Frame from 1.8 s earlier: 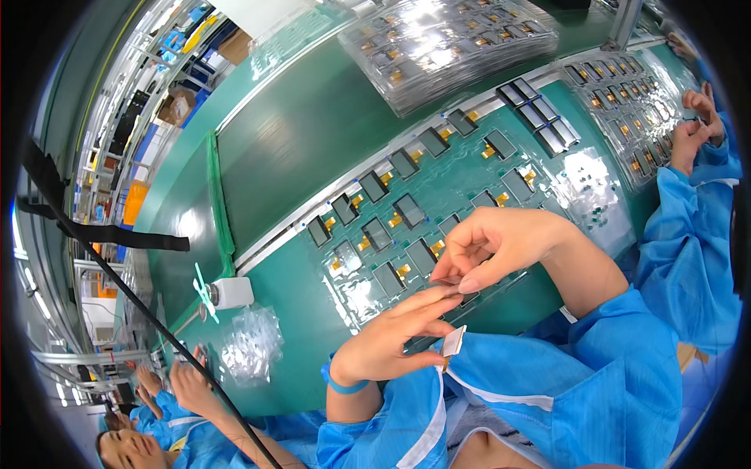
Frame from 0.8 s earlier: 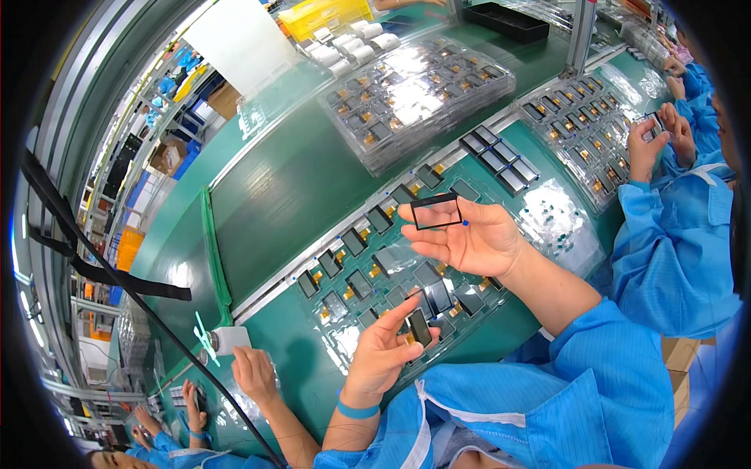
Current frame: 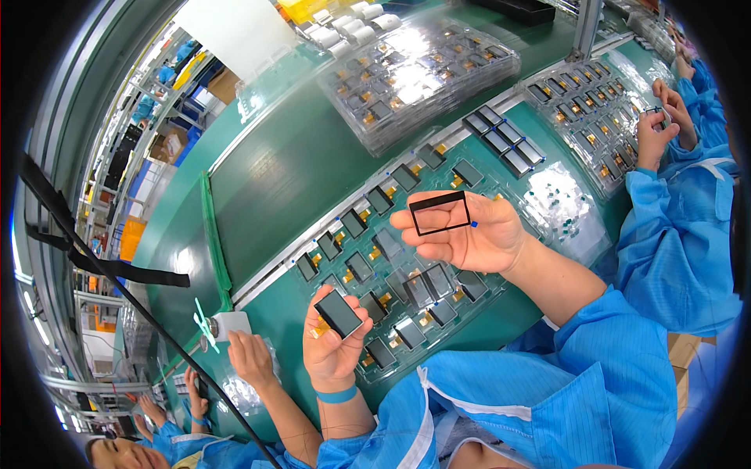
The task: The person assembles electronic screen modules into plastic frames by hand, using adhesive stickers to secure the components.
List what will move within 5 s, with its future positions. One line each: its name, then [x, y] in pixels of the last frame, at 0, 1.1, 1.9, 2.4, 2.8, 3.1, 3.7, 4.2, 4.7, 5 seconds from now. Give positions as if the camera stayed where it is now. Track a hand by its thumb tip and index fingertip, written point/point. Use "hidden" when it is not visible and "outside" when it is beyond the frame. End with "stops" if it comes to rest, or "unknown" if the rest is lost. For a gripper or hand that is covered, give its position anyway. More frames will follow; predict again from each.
screen module with orange flex cable: [338, 314] [296, 314] [256, 316] [353, 313] [360, 316] [361, 315] [362, 306] [361, 302] [376, 304] [386, 307]
black frame with clear window: [440, 213] [425, 196] [441, 196] [429, 241] [420, 250] [419, 251] [413, 251] [409, 244] [390, 303] [388, 305]
left hand: [330, 337]/[324, 285] [286, 331]/[282, 287] [249, 337]/[244, 292] [349, 338]/[333, 284] [355, 341]/[343, 287] [354, 339]/[346, 285] [351, 326]/[348, 277] [352, 321]/[348, 274] [376, 324]/[375, 271] [383, 329]/[391, 281]
right hand: [473, 198]/[411, 198] [457, 185]/[417, 178] [470, 193]/[426, 173] [461, 232]/[406, 213] [449, 236]/[397, 227] [447, 238]/[397, 230] [442, 233]/[397, 230] [434, 227]/[391, 229] [409, 319]/[387, 278] [408, 320]/[384, 278]

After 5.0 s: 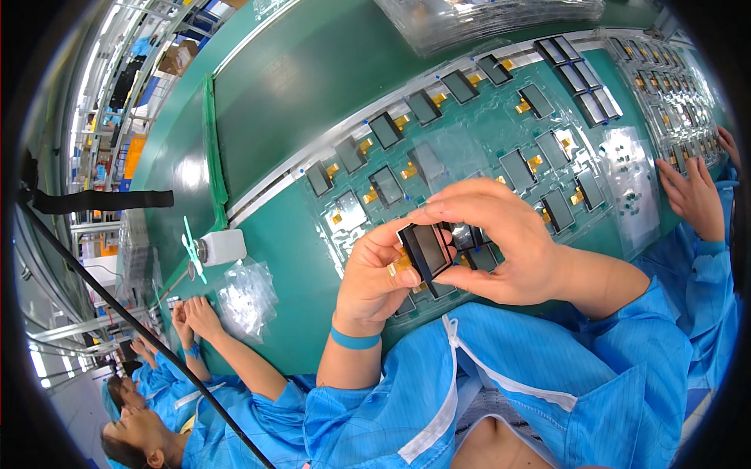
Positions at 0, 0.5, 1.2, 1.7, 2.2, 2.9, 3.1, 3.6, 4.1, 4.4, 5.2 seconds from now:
screen module with orange flex cable: [421, 250] [423, 252] [426, 251] [427, 250] [426, 251] [423, 257] [422, 258] [396, 267] [406, 256] [422, 271] [449, 376]
black frame with clear window: [429, 251] [429, 251] [429, 250] [430, 250] [428, 251] [426, 257] [424, 258] [397, 267] [408, 256] [423, 271] [449, 376]
left hand: [417, 282]/[430, 214] [419, 280]/[434, 214] [422, 279]/[435, 215] [424, 280]/[436, 214] [425, 283]/[434, 219] [420, 289]/[431, 223] [419, 290]/[432, 223] [373, 305]/[398, 220] [391, 283]/[395, 210] [400, 280]/[411, 217] [417, 397]/[464, 329]

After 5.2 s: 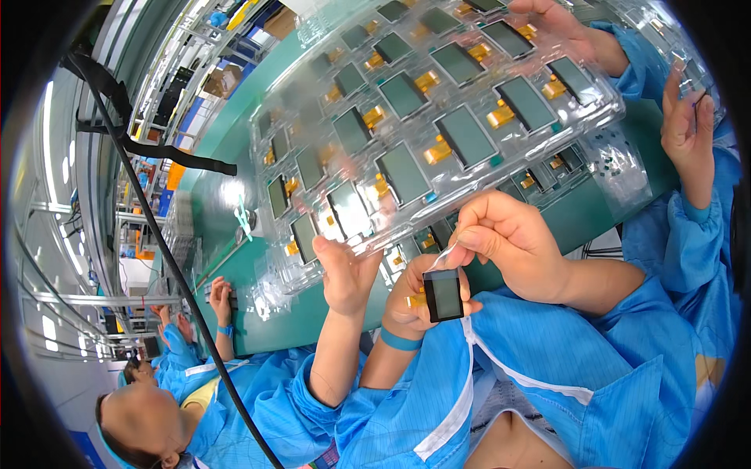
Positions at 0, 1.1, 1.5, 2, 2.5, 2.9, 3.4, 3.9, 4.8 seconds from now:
screen module with orange flex cable: [444, 295] [456, 302] [453, 297] [450, 281] [442, 265] [449, 260] [464, 261] [464, 254] [462, 244]
black frame with clear window: [444, 295] [456, 302] [454, 297] [451, 282] [443, 264] [450, 260] [466, 260] [466, 253] [464, 244]
left hand: [415, 313]/[455, 253] [449, 317]/[474, 263] [432, 310]/[457, 257] [424, 292]/[445, 243] [430, 295]/[437, 230] [442, 293]/[441, 229] [467, 284]/[463, 230] [468, 276]/[464, 225] [460, 258]/[461, 215]
right hand: [469, 233]/[461, 241] [475, 226]/[472, 234] [481, 245]/[474, 235] [475, 285]/[459, 263] [494, 330]/[472, 305] [494, 306]/[488, 284] [480, 279]/[476, 256] [475, 279]/[480, 244] [474, 268]/[463, 216]

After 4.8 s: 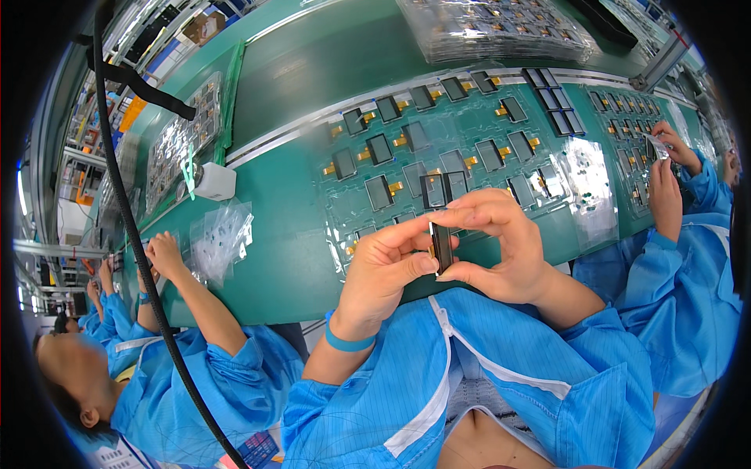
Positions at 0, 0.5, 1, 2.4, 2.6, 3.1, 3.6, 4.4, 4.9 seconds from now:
screen module with orange flex cable: [440, 247] [438, 237] [423, 222] [489, 123] [469, 111] [436, 116] [457, 124] stops
black frame with clear window: [442, 247] [441, 237] [424, 222] [489, 123] [484, 123] [471, 124] [457, 124] stops
clear film sheet with black frames: [444, 189] [444, 189] [444, 189] [444, 189] [444, 189] [396, 154] [353, 154] [343, 154] [353, 152]
left hand: [437, 262]/[440, 216] [432, 251]/[438, 206] [416, 238]/[428, 213] [402, 186]/[393, 161] [428, 206]/[416, 159] [416, 186]/[396, 147] [320, 147]/[334, 147] [309, 146]/[326, 139] [339, 152]/[342, 134]
right hand: [446, 274]/[453, 218] [445, 261]/[457, 208] [431, 247]/[431, 194] [497, 138]/[487, 118] [476, 126]/[470, 108] [454, 120]/[419, 95] [466, 140]/[457, 125] [468, 134]/[461, 134] [458, 139]/[455, 129]

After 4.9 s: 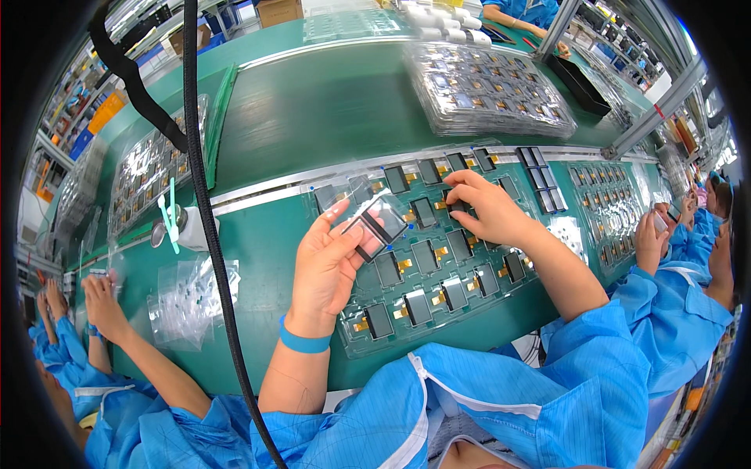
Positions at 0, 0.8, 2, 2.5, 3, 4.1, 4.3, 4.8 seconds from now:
clear film sheet with black frames: [371, 226] [379, 227] [380, 233] [388, 240] [415, 267] [338, 212] [355, 220] [366, 223]
screen module with orange flex cable: [508, 188] [508, 188] [508, 188] [508, 188] hidden [503, 184] [507, 184] [492, 184]
left hand: [356, 225]/[352, 202] [357, 226]/[363, 206] [358, 231]/[365, 213] [372, 239]/[373, 216] [405, 271]/[375, 214] [321, 215]/[304, 184] [340, 223]/[328, 191] [350, 228]/[334, 198]
right hand: [459, 216]/[457, 205] [467, 198]/[466, 189] [464, 205]/[465, 199] [463, 208]/[462, 202] [505, 191]/[509, 164] [507, 192]/[516, 181] [512, 194]/[519, 179] [496, 197]/[502, 174]

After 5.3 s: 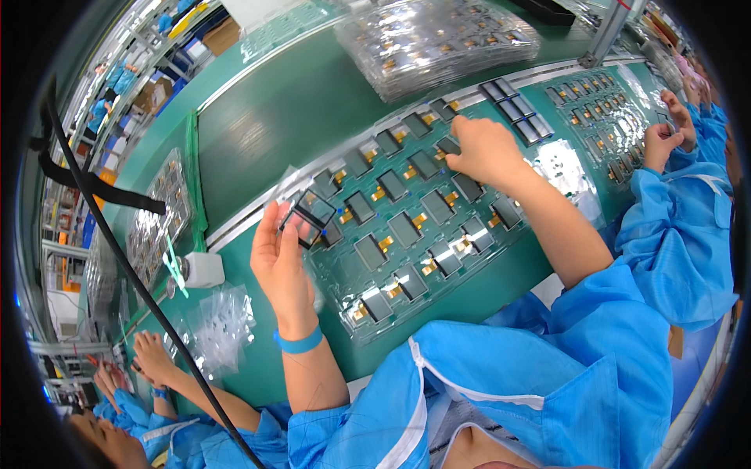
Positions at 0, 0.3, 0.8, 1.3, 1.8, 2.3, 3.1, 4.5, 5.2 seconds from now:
clear film sheet with black frames: [306, 218] [304, 217] [313, 212] [348, 224] [371, 224] [368, 222] hidden [379, 225] [379, 225]
screen module with orange flex cable: [448, 148] [448, 144] [453, 141] [449, 145] [444, 152] [404, 181] [359, 233] [367, 261] [296, 263]
left hand: [291, 224]/[277, 202] [288, 223]/[270, 200] [294, 222]/[283, 199] [335, 228]/[325, 203] [364, 235]/[342, 198] [367, 237]/[348, 202] [372, 258]/[339, 207] [360, 281]/[356, 225] [283, 276]/[274, 220]
right hand: [456, 156]/[464, 136] [456, 153]/[464, 134] [458, 150]/[471, 136] [456, 155]/[468, 145] [451, 163]/[456, 149] [418, 197]/[409, 171] [381, 253]/[374, 203] [401, 267]/[401, 264] [593, 185]/[594, 172]

